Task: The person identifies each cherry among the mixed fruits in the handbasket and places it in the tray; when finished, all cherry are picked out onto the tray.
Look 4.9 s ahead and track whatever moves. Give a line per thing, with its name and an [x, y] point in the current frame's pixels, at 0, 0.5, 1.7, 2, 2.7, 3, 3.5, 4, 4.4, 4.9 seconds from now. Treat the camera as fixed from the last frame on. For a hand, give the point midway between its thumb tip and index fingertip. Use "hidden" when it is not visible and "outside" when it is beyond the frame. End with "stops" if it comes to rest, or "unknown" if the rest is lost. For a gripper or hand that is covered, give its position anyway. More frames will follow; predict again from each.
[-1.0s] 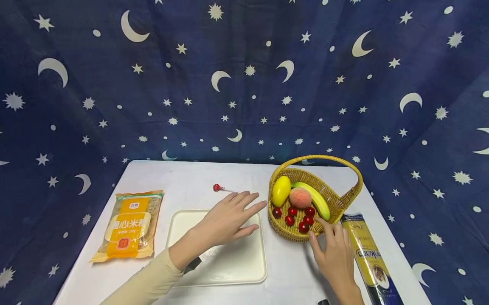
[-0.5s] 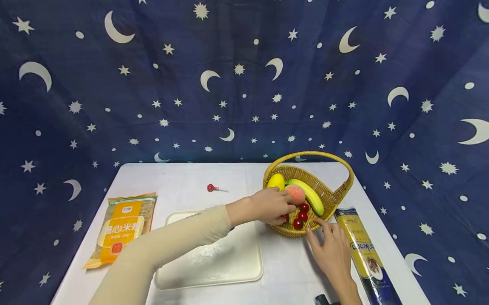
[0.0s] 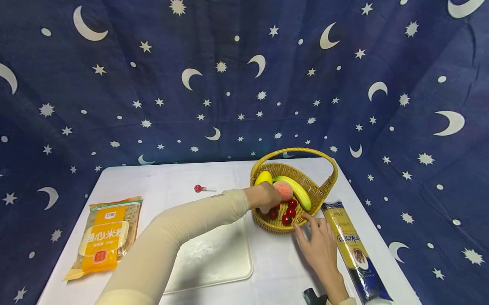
dark red cherry: hidden hidden [242, 202] [211, 205] [168, 230] [165, 235] [168, 234] stops
left hand: [267, 208] [266, 209] [247, 204] [217, 208] [176, 232] [172, 238] [176, 235] [197, 216] [246, 203] [288, 210]

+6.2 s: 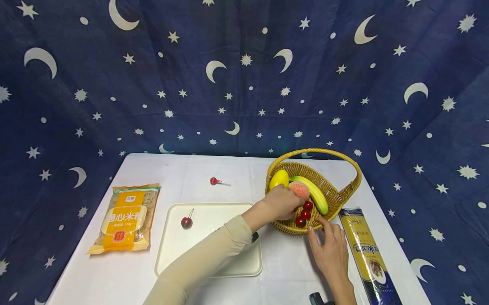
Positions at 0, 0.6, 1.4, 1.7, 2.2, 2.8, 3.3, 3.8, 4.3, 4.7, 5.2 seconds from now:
dark red cherry: hidden [278, 192] [242, 192] [224, 197] [210, 211] hidden hidden hidden [208, 219] stops
left hand: [299, 211] [283, 194] [245, 193] [228, 199] [214, 213] [215, 220] [219, 216] [232, 207] [273, 203] [299, 210] [293, 212]

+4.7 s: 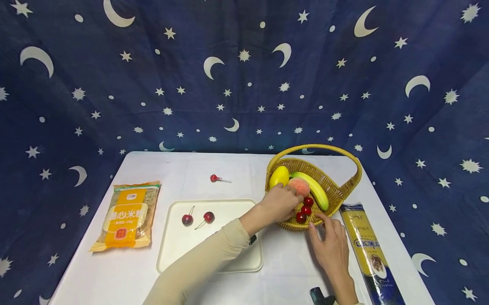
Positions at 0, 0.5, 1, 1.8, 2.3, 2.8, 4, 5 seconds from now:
dark red cherry: hidden hidden hidden [295, 203] [290, 195] [259, 195] [231, 222] hidden
left hand: [299, 207] [293, 209] [295, 206] [300, 205] [296, 199] [265, 198] [234, 223] [257, 208]

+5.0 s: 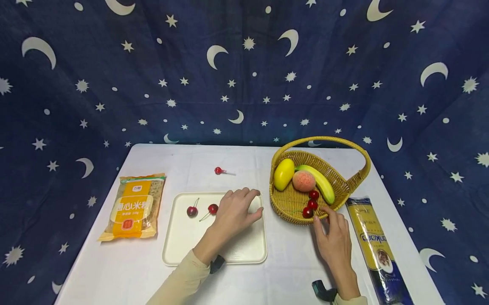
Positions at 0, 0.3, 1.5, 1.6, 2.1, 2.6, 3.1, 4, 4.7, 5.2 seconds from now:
dark red cherry: [307, 213] [307, 213] [307, 213] [307, 213] [309, 210] [310, 195] [298, 194] [250, 206] [193, 228] [187, 233]
left hand: [261, 202] [281, 197] [309, 215] [310, 216] [309, 215] [317, 199] [308, 199] [258, 210] [199, 229] [193, 237]

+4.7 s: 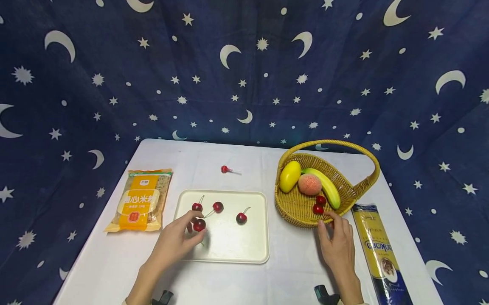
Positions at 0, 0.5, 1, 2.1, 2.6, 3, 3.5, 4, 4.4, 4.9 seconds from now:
dark red cherry: [199, 225] [192, 230] stops
left hand: [205, 226] [198, 234] [197, 234] [269, 204] [320, 208] [330, 206] [323, 210] [323, 211] [326, 209] [321, 201]

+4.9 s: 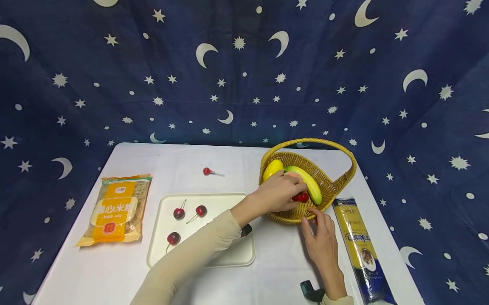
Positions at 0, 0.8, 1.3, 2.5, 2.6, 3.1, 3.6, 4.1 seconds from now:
dark red cherry: [301, 197] [233, 202] [195, 222] [198, 233] [199, 233] hidden hidden hidden
left hand: [303, 198] [238, 203] [200, 224] [198, 234] [200, 230] [232, 207] [285, 200] [307, 198]

